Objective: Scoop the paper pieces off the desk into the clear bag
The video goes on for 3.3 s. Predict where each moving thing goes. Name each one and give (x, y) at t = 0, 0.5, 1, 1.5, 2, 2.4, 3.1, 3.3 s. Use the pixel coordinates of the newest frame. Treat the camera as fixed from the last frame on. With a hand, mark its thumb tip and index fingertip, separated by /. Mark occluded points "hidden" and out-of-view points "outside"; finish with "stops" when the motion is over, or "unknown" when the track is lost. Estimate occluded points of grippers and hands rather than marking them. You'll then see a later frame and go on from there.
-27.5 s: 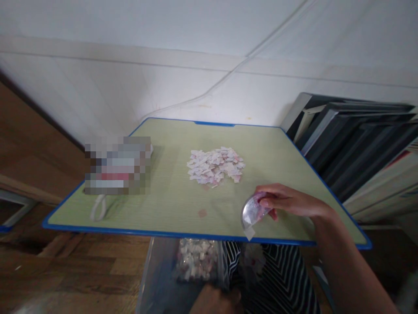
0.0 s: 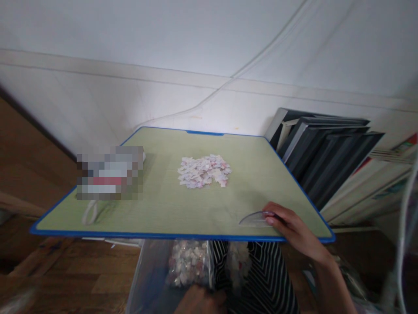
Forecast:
clear plastic protractor: (255, 218) (261, 204) (236, 184) (237, 189) (237, 194) (239, 189) (237, 196) (239, 197)
pink-and-white paper scrap: hidden hidden (222, 184) (220, 198) (220, 202) (220, 203) stops
right hand: (264, 215)/(266, 224) (272, 204)/(270, 216) (242, 185)/(246, 195) (243, 187)/(248, 199) (245, 191)/(250, 202) (246, 189)/(249, 199) (245, 193)/(251, 204) (245, 194)/(254, 205)

